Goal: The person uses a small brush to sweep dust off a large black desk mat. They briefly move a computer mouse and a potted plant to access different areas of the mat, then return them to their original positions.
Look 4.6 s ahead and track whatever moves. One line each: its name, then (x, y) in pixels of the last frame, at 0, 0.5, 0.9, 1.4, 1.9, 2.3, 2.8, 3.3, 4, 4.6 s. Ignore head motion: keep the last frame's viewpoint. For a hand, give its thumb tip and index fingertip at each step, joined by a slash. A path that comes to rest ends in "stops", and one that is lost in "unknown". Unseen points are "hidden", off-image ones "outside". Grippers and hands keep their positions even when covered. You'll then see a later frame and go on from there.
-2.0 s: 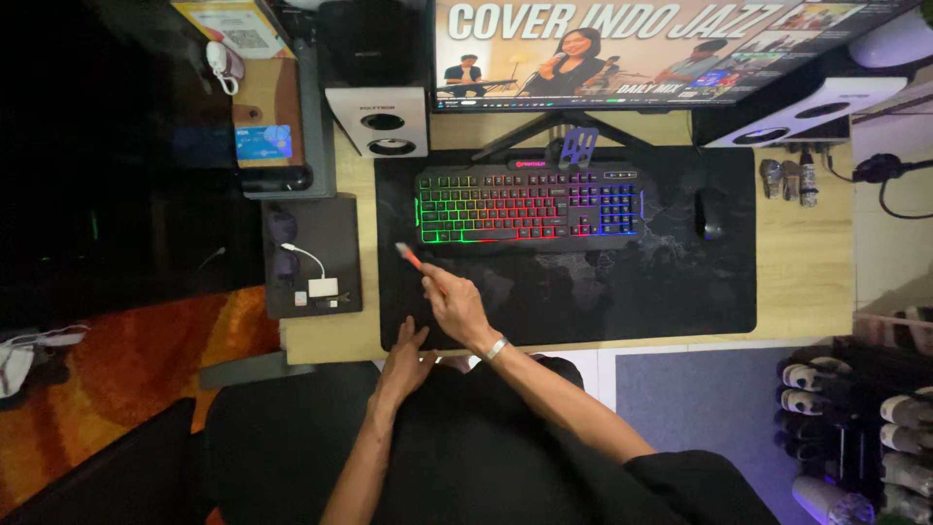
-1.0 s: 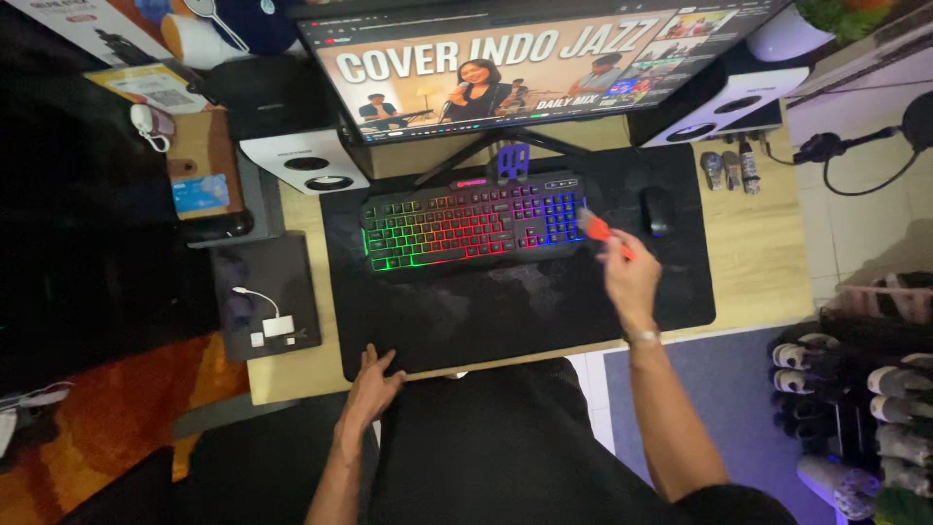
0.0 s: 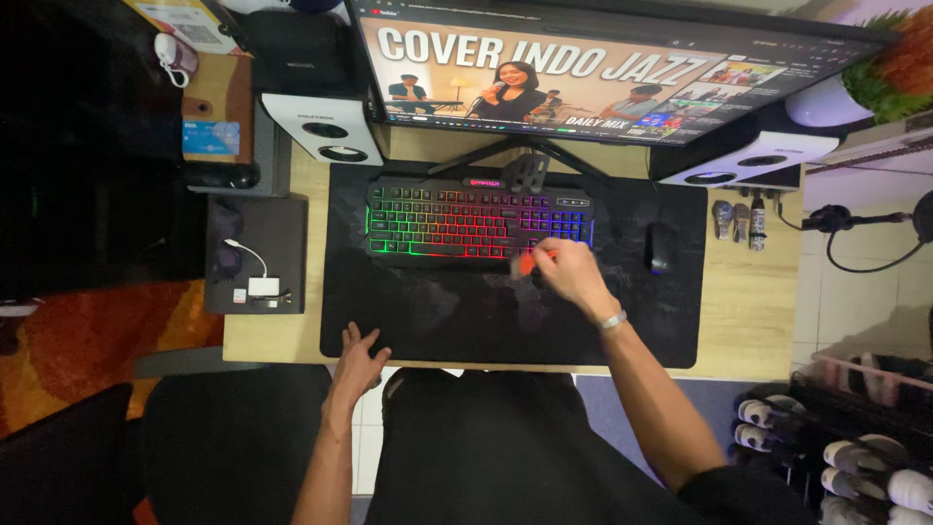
small orange brush: (536, 260) (573, 287) (640, 331) stops
left hand: (388, 351)/(377, 329) (388, 350)/(378, 328) (387, 333)/(371, 316) (410, 324)/(386, 305) (376, 250)/(357, 245) (371, 219)/(369, 214) (368, 211)/(362, 209) (366, 210)/(358, 209) (369, 209)/(359, 202) (376, 244)/(348, 230)
right hand: (535, 248)/(535, 247) (586, 286)/(584, 283) (668, 327)/(675, 340) (681, 318)/(703, 317) (597, 248)/(606, 241) (575, 219)/(578, 222) (577, 222)/(586, 227) (574, 221)/(584, 223) (578, 227)/(589, 224) (641, 325)/(667, 336)

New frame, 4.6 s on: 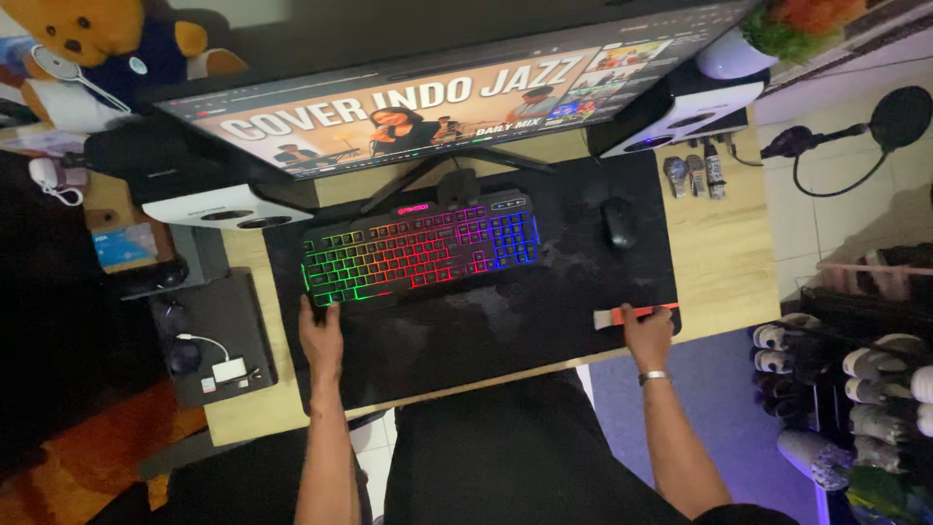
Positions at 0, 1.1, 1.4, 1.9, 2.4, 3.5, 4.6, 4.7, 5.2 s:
small orange brush: (633, 314) (539, 314) (539, 314) (539, 314) (539, 314) (530, 315) (453, 333) (450, 331) (440, 320)
black computer mouse: (618, 222) (618, 222) (621, 218) (590, 217) (591, 214) (577, 204) stops
left hand: (333, 304)/(304, 295) (342, 300)/(306, 290) (344, 302)/(308, 290) (342, 302)/(307, 290) (342, 303)/(307, 289) (354, 324)/(313, 309) (368, 365)/(347, 327) (368, 366)/(347, 328) (413, 365)/(395, 324)
right hand: (624, 306)/(655, 309) (580, 277)/(602, 267) (605, 238)/(651, 219) (577, 236)/(612, 215) (576, 236)/(611, 212) (524, 304)/(539, 303) (442, 344)/(439, 334) (436, 346)/(430, 337) (457, 360)/(446, 339)

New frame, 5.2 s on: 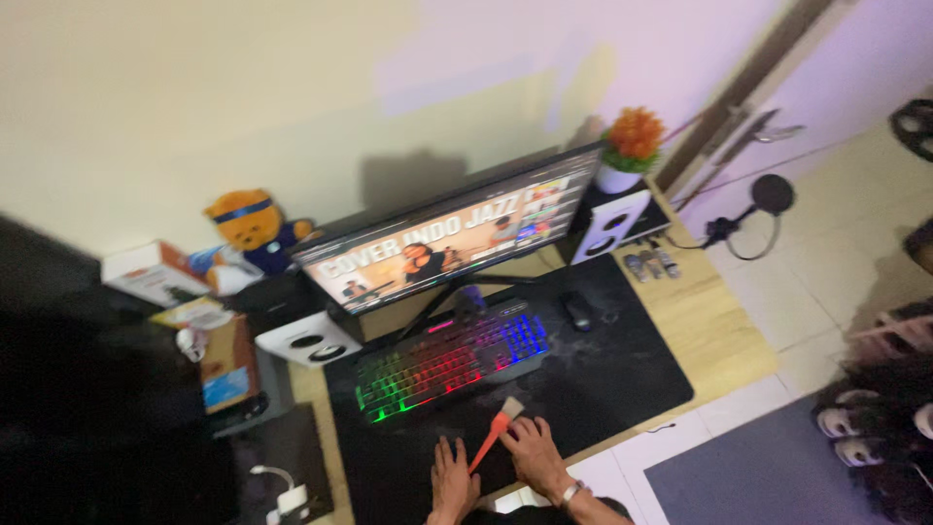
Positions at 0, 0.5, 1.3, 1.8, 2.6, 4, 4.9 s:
small orange brush: (496, 432) (519, 437) stops
orange plant in white pot: (628, 152) (628, 152) (628, 152) (645, 151) (659, 131) (744, 227) (861, 192)
left hand: (477, 472)/(457, 432) (606, 478)/(589, 437) (704, 321)/(673, 291) (682, 196)/(624, 184) (693, 147)/(639, 133) (771, 240)/(718, 237) (897, 241)/(787, 201)
right hand: (514, 452)/(501, 432) (675, 487)/(671, 463) (774, 464)/(777, 440) (770, 401)/(770, 380) (795, 343)/(788, 322) (803, 225)/(759, 213) (912, 191)/(833, 131)

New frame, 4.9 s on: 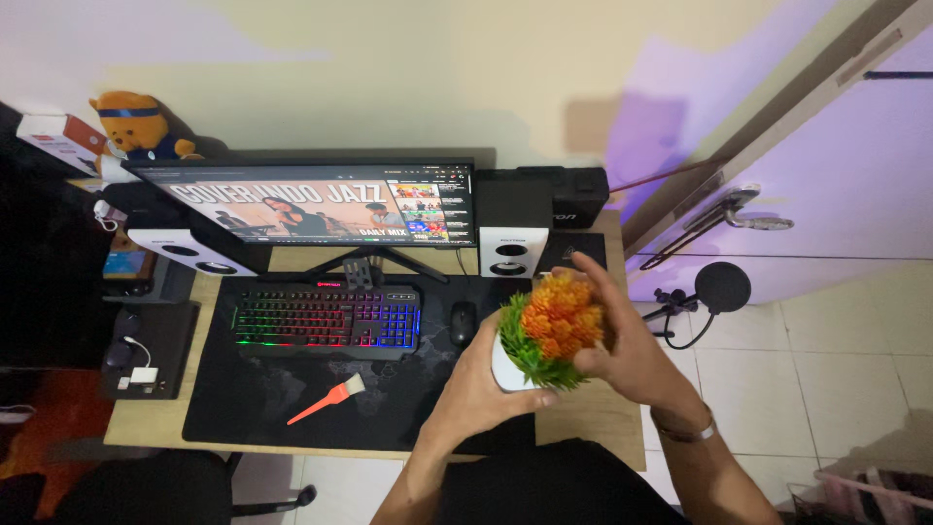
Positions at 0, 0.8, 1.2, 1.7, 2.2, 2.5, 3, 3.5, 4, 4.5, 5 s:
small orange brush: (328, 398) (328, 398) (328, 398) (328, 398) (328, 398) (328, 398) (328, 398) (328, 398) (321, 410) (352, 427) (602, 417)
orange plant in white pot: (545, 335) (552, 345) (552, 355) (549, 361) (546, 363) (545, 366) (530, 349) (430, 383) (291, 448) (325, 413) (499, 369)
left hand: (552, 399)/(517, 308) (546, 422)/(524, 324) (539, 425)/(536, 333) (523, 414)/(538, 338) (524, 410)/(534, 332) (525, 410)/(534, 334) (529, 414)/(521, 328) (461, 439)/(436, 361) (341, 490)/(309, 438) (359, 462)/(333, 413) (502, 419)/(481, 348)
right hand: (567, 359)/(578, 257) (572, 324)/(570, 266) (574, 325)/(564, 276) (565, 331)/(550, 283) (554, 333)/(543, 294) (553, 337)/(544, 305) (606, 312)/(555, 252) (468, 355)/(464, 350) (330, 429)/(316, 412) (365, 440)/(358, 419) (596, 412)/(594, 409)

